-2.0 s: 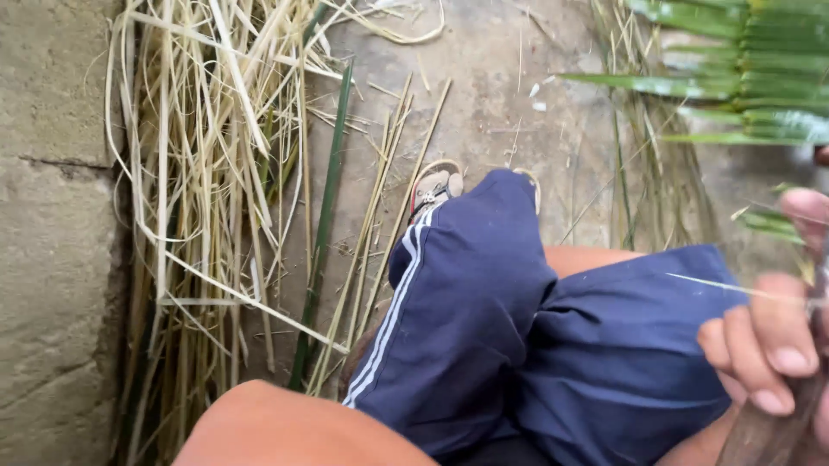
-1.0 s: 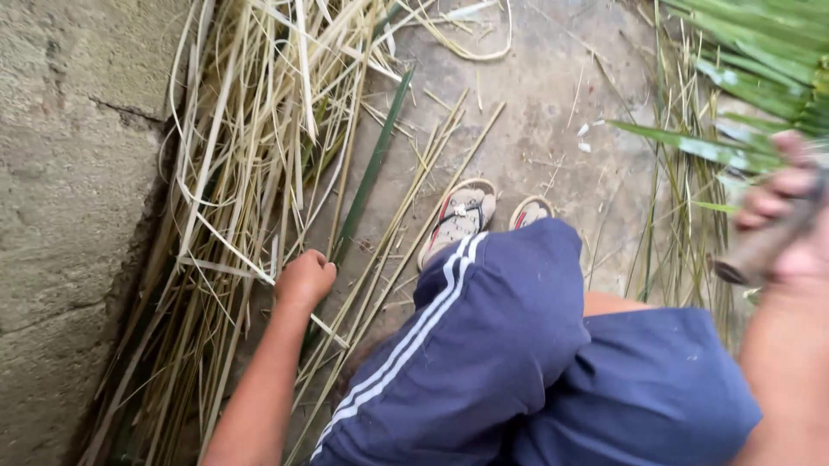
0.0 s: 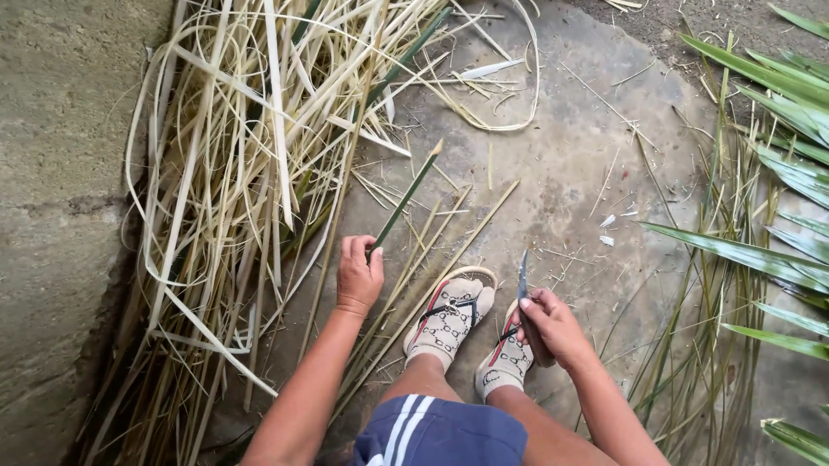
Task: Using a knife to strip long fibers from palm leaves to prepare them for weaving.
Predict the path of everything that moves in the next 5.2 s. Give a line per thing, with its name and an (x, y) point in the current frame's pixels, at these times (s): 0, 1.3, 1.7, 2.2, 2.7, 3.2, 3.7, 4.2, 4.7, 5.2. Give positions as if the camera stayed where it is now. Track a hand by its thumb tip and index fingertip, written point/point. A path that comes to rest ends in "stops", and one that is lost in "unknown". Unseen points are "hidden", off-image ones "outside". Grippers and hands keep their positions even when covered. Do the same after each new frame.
small knife with wooden handle: (527, 304) (577, 180) (580, 176) (581, 174) (578, 182) (571, 181) (556, 174) (558, 172) (548, 170) (529, 191)
long green palm stalk with pale inside: (382, 239) (495, 267) (496, 266) (494, 270) (491, 277) (489, 281) (483, 273) (483, 270) stops
left hand: (379, 253)/(375, 243) (462, 306)/(466, 321) (461, 307)/(462, 326) (461, 304)/(462, 328) (459, 307)/(459, 331) (453, 307)/(454, 333) (452, 294)/(455, 322) (454, 294)/(455, 322) (453, 284)/(454, 311) (466, 267)/(465, 298)
right hand: (525, 302)/(525, 300) (542, 219)/(551, 195) (536, 204)/(550, 196) (532, 201)/(548, 200) (536, 195)/(546, 210) (529, 190)/(541, 214) (521, 193)/(526, 199) (526, 188)/(530, 196) (524, 184)/(524, 196) (504, 216)/(513, 223)

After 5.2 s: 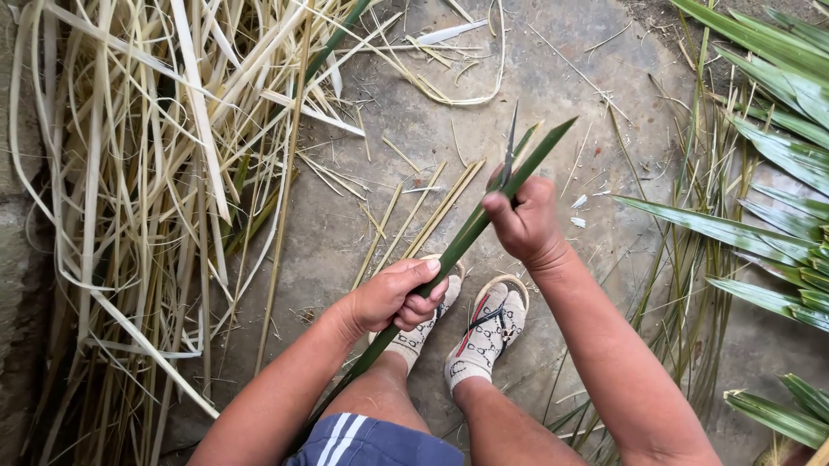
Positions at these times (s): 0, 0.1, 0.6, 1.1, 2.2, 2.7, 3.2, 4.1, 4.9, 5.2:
small knife with wooden handle: (506, 168) (490, 185) (592, 104) (518, 148) (494, 187) (563, 106) (520, 152) (503, 225) (606, 163) (587, 170)
long green palm stalk with pale inside: (453, 252) (455, 247) (505, 211) (496, 204) (522, 188) (523, 175) (525, 169) (562, 193) (577, 200) (569, 200)
left hand: (433, 258)/(432, 292) (436, 253)/(436, 288) (411, 297)/(416, 326) (412, 299)/(415, 332) (425, 282)/(433, 309) (397, 306)/(398, 343) (396, 306)/(396, 338) (430, 286)/(419, 319) (377, 317)/(372, 356) (387, 311)/(383, 344)
right hand: (475, 201)/(488, 205) (456, 221)/(483, 204) (581, 106)/(560, 152) (492, 170)/(521, 181) (492, 201)/(493, 242) (552, 127)/(564, 144) (505, 172)/(524, 191) (478, 246)/(495, 263) (588, 192)/(591, 195) (560, 198)/(573, 213)

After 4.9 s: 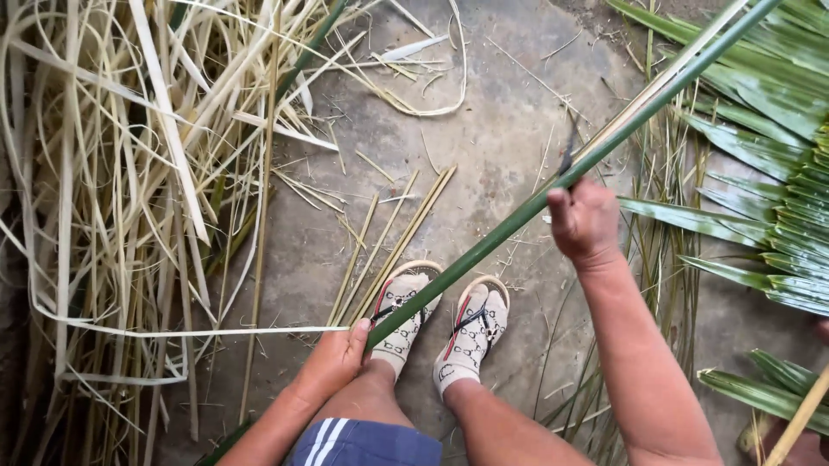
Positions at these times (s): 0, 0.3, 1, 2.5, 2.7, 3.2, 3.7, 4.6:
small knife with wooden handle: (566, 160) (551, 169) (494, 224) (615, 209) (621, 218) (598, 245) (566, 249) (527, 267)
long green palm stalk with pale inside: (544, 197) (537, 197) (533, 209) (559, 243) (566, 247) (568, 258) (558, 258) (562, 263)
left hand: (364, 324)/(362, 363) (373, 318)/(372, 351) (378, 310)/(375, 342) (411, 331)/(386, 348) (420, 330)/(392, 348) (445, 320)/(416, 344) (460, 311)/(428, 334) (500, 296)/(462, 309)
right hand: (551, 188)/(557, 192) (528, 196)/(542, 210) (482, 240)/(485, 265) (611, 222)/(589, 225) (627, 230)/(592, 231) (625, 242)/(570, 275) (554, 263)/(535, 288) (514, 285)/(505, 303)

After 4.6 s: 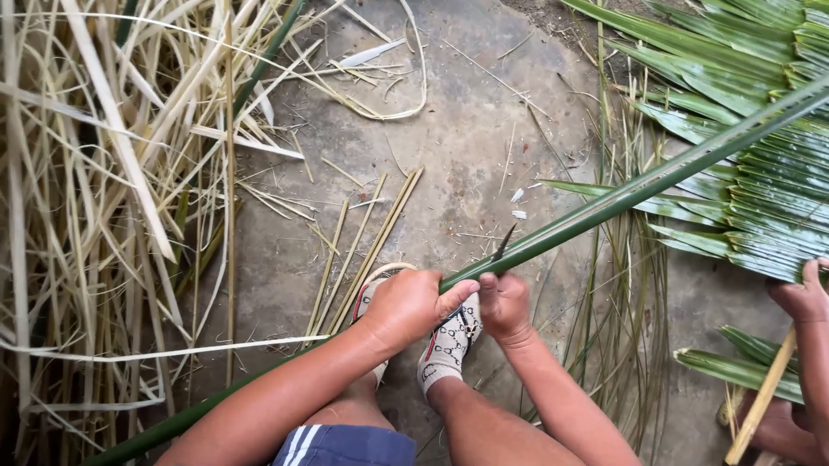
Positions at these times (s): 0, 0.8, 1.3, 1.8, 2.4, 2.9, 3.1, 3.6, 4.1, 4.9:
small knife with wooden handle: (500, 254) (654, 152) (638, 179) (618, 200) (559, 220) (518, 242) (502, 235) (471, 260) (437, 289) (465, 240)
long green palm stalk with pale inside: (531, 246) (545, 220) (537, 231) (543, 231) (544, 209) (540, 211) (535, 200) (537, 198) (560, 202) (546, 186)
left hand: (471, 283)/(438, 301) (298, 358)/(290, 371) (302, 384)/(283, 385) (294, 379)/(286, 378) (320, 371)/(310, 365) (334, 361)/(329, 368) (339, 362)/(333, 373) (360, 359)/(351, 373) (392, 346)/(379, 351) (314, 367)/(305, 334)
right hand: (488, 272)/(482, 291) (696, 151)/(640, 185) (610, 203)/(626, 214) (597, 210)/(606, 217) (545, 231)/(558, 238) (516, 254)/(532, 260) (504, 262)/(520, 258) (484, 286)/(499, 279) (442, 323)/(451, 316) (460, 273)/(469, 270)

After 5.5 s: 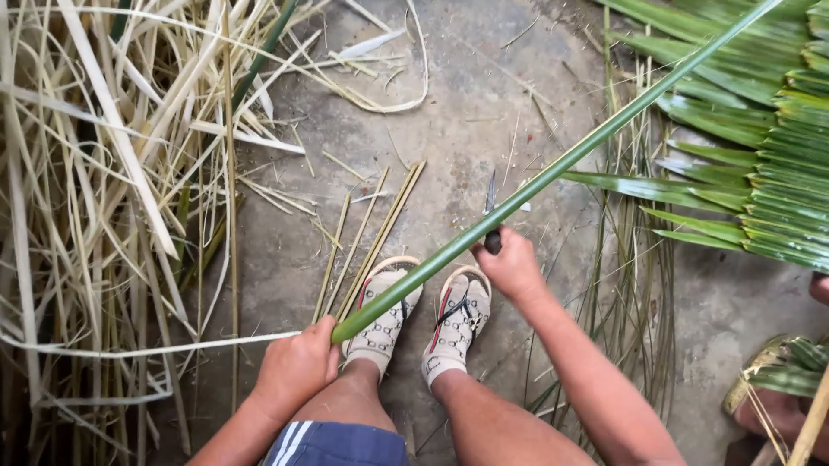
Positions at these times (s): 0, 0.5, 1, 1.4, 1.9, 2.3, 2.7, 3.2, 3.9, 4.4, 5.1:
small knife with wooden handle: (491, 223) (487, 226) (441, 253) (423, 277) (416, 278) (445, 280) (557, 317) outside (698, 458) outside outside
long green palm stalk with pale inside: (544, 179) (543, 171) (536, 158) (543, 143) (546, 140) (553, 151) (550, 222) (553, 439) outside (546, 387) (544, 399)
long pale split palm strip: hidden hidden (635, 90) (614, 118) (619, 90) (625, 113) (494, 244) stops
left hand: (333, 343)/(324, 334) (351, 333)/(341, 321) (374, 313)/(372, 297) (392, 299)/(387, 279) (413, 281)/(404, 271) (410, 280)/(406, 264) (409, 331)/(433, 303) outside/(500, 464) outside (618, 324)/(656, 339) (612, 333)/(642, 365)
right hand: (477, 247)/(487, 244) (487, 250)/(497, 241) (433, 289)/(447, 284) (427, 305)/(442, 291) (420, 304)/(433, 292) (441, 301)/(456, 285) (548, 318)/(551, 293) outside (677, 439)/(666, 434) outside outside

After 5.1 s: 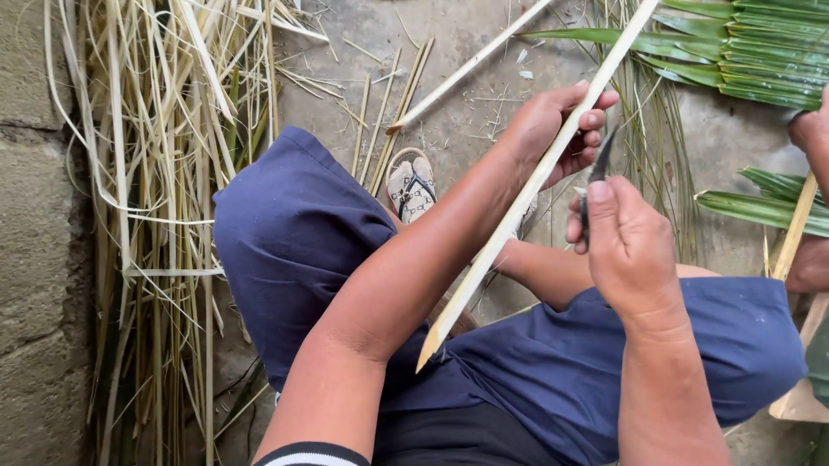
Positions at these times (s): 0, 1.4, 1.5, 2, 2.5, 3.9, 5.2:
small knife with wooden handle: (596, 179) (520, 248) (419, 323) (492, 264) (499, 250) (608, 346) (574, 355)
long green palm stalk with pale inside: (538, 179) (535, 196) (512, 177) (520, 176) (510, 183) (533, 176) (550, 181)
left hand: (583, 84)/(613, 100) (570, 110)/(593, 114) (552, 95)/(578, 103) (537, 71)/(572, 81) (538, 74)/(574, 88) (581, 102)/(607, 124) (577, 194)/(563, 195)
right hand: (598, 188)/(575, 209) (511, 276)/(516, 287) (461, 319)/(461, 321) (504, 277)/(503, 281) (498, 267)/(508, 285) (608, 361)/(583, 379) (518, 342)/(540, 352)

